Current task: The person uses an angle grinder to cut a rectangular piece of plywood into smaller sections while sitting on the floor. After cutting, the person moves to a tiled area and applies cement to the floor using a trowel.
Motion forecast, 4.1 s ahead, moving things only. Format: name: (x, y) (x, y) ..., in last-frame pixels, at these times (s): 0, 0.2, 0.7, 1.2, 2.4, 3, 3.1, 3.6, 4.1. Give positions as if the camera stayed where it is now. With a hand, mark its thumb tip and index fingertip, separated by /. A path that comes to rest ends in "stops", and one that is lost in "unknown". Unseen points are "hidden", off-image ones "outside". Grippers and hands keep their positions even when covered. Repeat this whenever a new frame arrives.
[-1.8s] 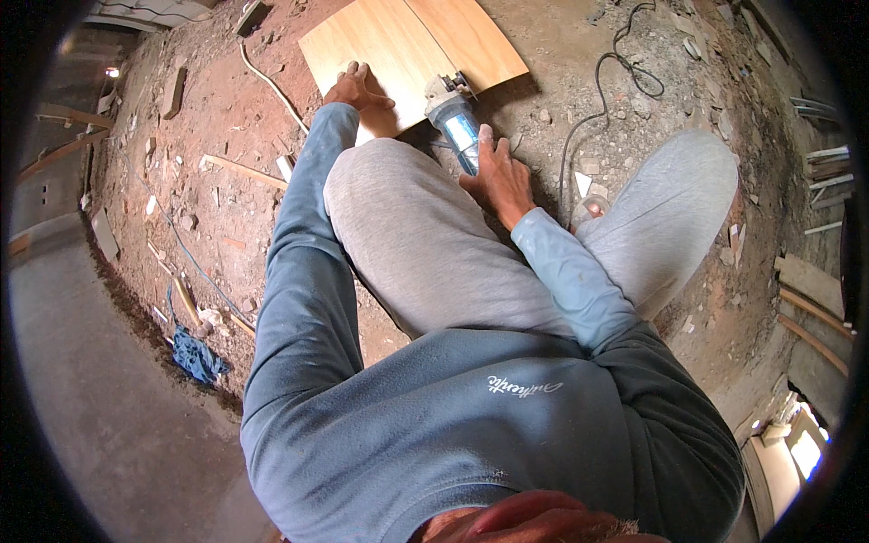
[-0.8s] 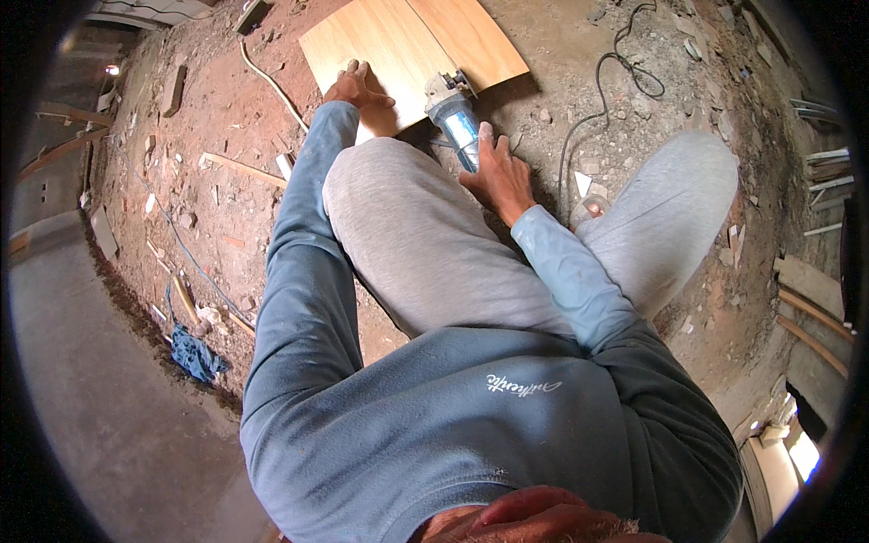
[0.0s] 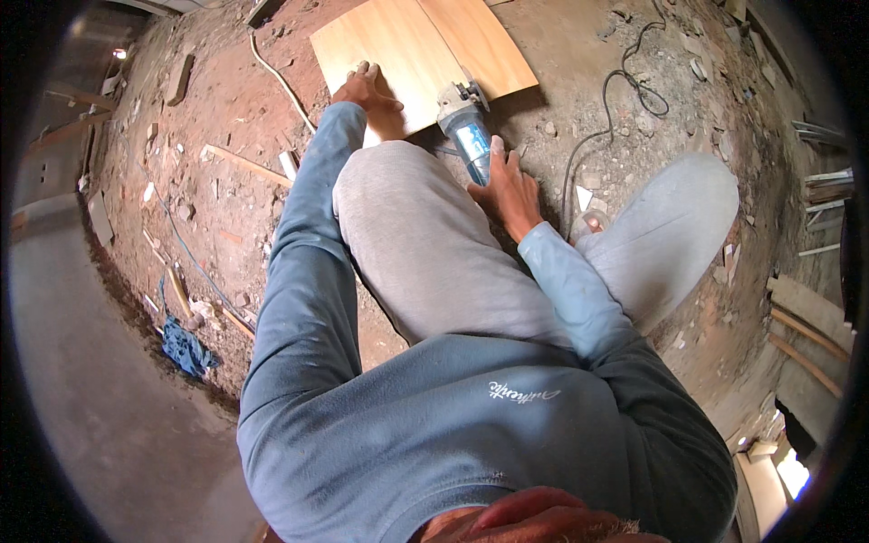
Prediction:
blue and grey angle grinder: (470, 134) (470, 128) (633, 62) (642, 73) (630, 71) (614, 58) (611, 57) (627, 61) (643, 73)
wide plywood piece: (388, 62) (388, 62) (388, 62) (405, 62) (405, 81) (375, 82) (353, 98) (268, 172) (278, 149)
left hand: (396, 109)/(373, 66) (395, 108)/(372, 67) (342, 149)/(337, 149) (378, 126)/(370, 146) (354, 134)/(363, 132) (339, 163)/(352, 163) (325, 180)/(338, 178) (294, 227)/(290, 233) (492, 98)/(503, 112)
right hand: (473, 188)/(501, 140) (473, 182)/(503, 130) (628, 87)/(638, 70) (643, 105)/(647, 91) (630, 101)/(635, 94) (617, 91)/(622, 86) (615, 88)/(619, 85) (634, 90)/(630, 86) (650, 110)/(646, 96)

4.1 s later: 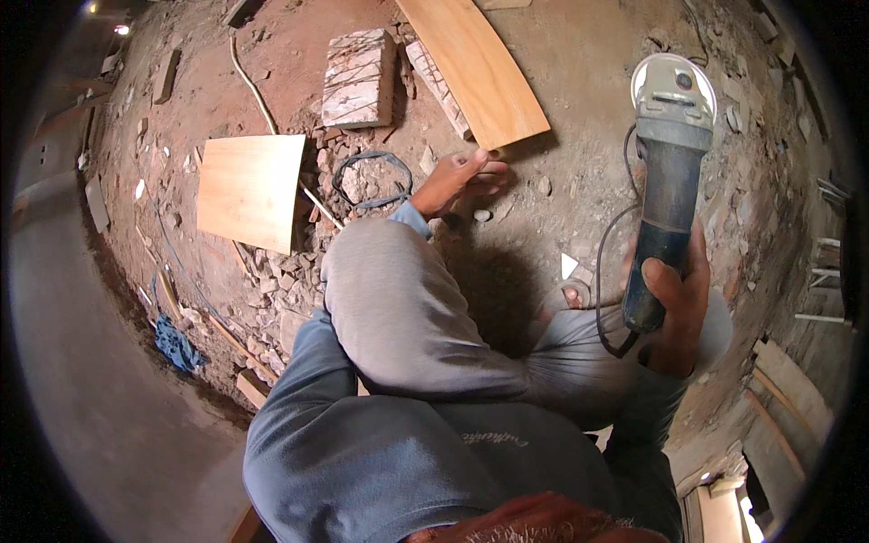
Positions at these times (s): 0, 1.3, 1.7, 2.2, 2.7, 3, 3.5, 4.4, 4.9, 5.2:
blue and grey angle grinder: (669, 187) (679, 211) (691, 219) (676, 202) (669, 195) (675, 203) (650, 179) (502, 27) outside outside
narrow plywood strip: (477, 64) (280, 130) (319, 125) (346, 126) (336, 104) (340, 100) (469, 69) (474, 70) (465, 69) (465, 69)
left hand: (480, 150)/(494, 158) (138, 197)/(133, 173) (238, 124)/(232, 110) (336, 139)/(352, 128) (311, 116)/(332, 104) (313, 113)/(334, 99) (466, 90)/(469, 84) (454, 122)/(438, 59) stops
right hand: (656, 258)/(664, 209) (660, 290)/(664, 230) (669, 297)/(675, 235) (659, 288)/(664, 229) (652, 280)/(659, 224) (652, 287)/(662, 231) (640, 248)/(647, 194) (496, 61)/(524, 27) (460, 30)/(482, 6) (448, 29)/(472, 5)

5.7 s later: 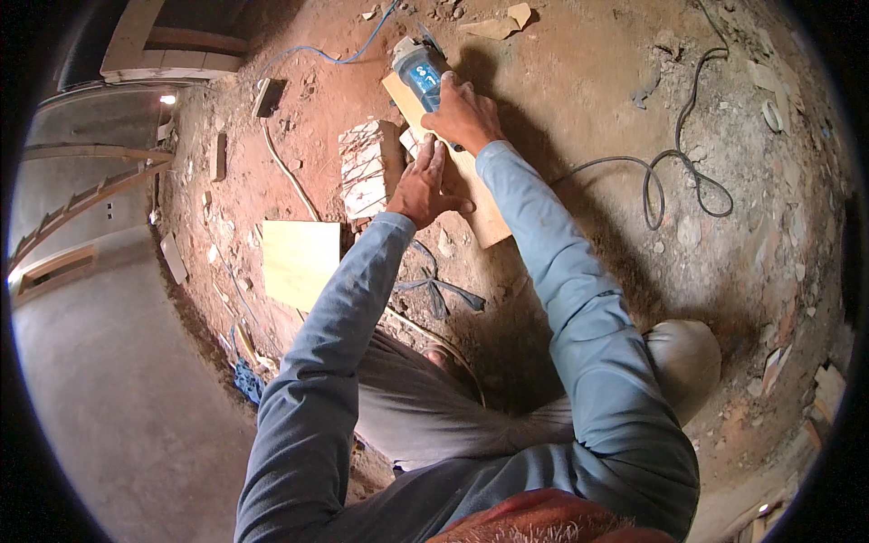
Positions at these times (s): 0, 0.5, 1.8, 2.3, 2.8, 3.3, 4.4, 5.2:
blue and grey angle grinder: (425, 81) (434, 91) (459, 127) (466, 138) (473, 152) (480, 165) (477, 166) (491, 181)
right hand: (433, 118)/(455, 79) (442, 128)/(465, 88) (464, 172)/(492, 121) (473, 186)/(501, 134) (462, 206)/(510, 147) (485, 217)/(514, 156) (491, 217)/(516, 162) (503, 234)/(526, 178)

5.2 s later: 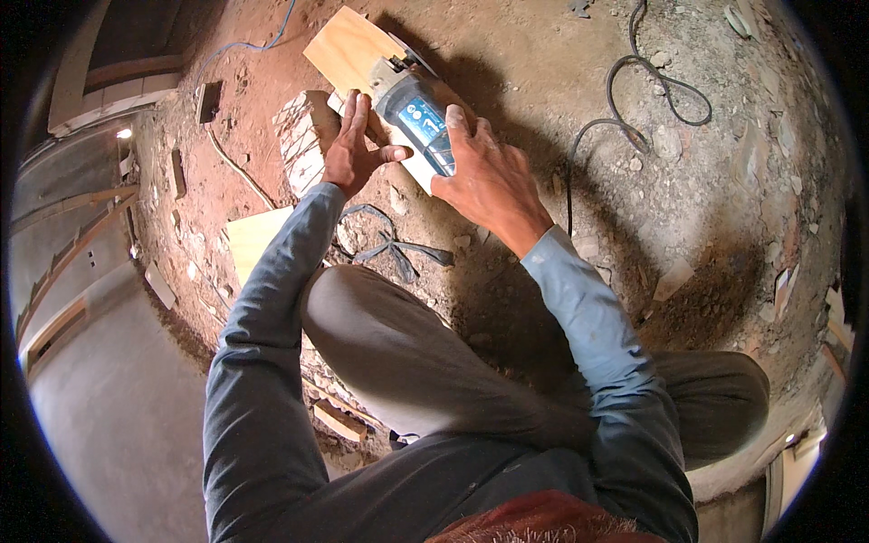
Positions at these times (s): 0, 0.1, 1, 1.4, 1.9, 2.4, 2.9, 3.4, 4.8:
blue and grey angle grinder: (421, 119) (421, 121) (433, 130) (439, 134) (446, 140) (455, 148) (452, 147) (460, 155) (472, 170)
right hand: (446, 174)/(462, 109) (447, 177)/(464, 111) (458, 187)/(476, 118) (465, 195)/(480, 124) (472, 203)/(486, 133) (484, 208)/(501, 140) (483, 207)/(499, 141) (485, 217)/(503, 146) (498, 236)/(518, 166)

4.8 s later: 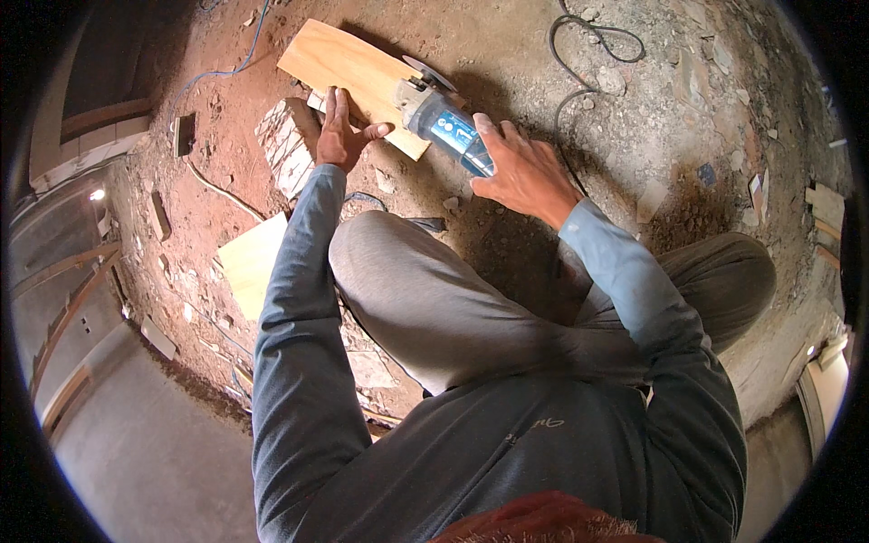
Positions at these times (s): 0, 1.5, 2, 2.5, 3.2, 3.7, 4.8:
blue and grey angle grinder: (449, 128) (426, 113) (441, 124) (453, 133) (460, 134) (391, 83) (310, 45)
right hand: (484, 180)/(487, 118) (454, 164)/(460, 100) (474, 176)/(478, 113) (488, 182)/(493, 121) (491, 186)/(496, 124) (423, 123)/(427, 70) (327, 67)/(333, 31)

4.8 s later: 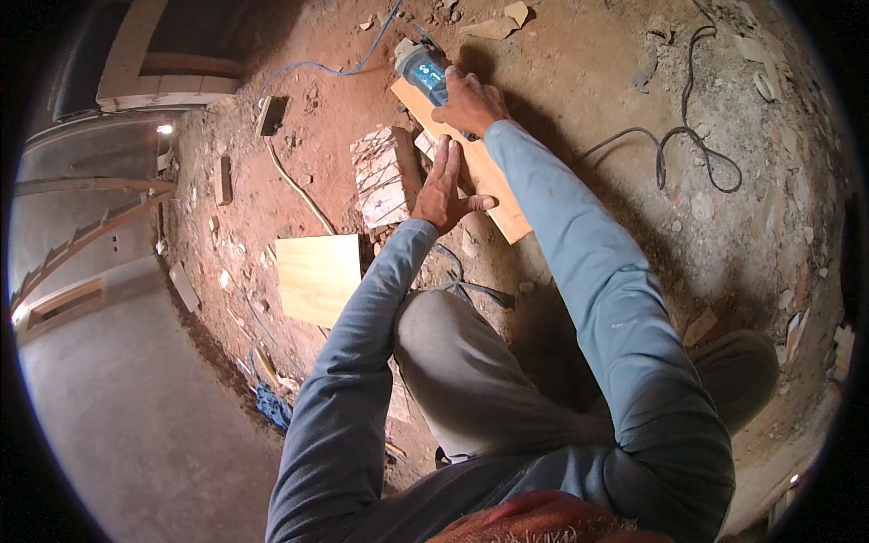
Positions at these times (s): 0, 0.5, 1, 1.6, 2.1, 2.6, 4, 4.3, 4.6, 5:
blue and grey angle grinder: (430, 81) (438, 86) (448, 97) (463, 113) (458, 107) (470, 122) (454, 109) (461, 115) (488, 121) (622, 123)
right hand: (443, 112)/(457, 73) (452, 123)/(466, 82) (460, 139)/(479, 89) (479, 161)/(497, 108) (467, 147)/(488, 99) (486, 172)/(505, 118) (462, 151)/(484, 104) (475, 162)/(495, 114) (497, 167)/(520, 120) (604, 146)/(632, 104)

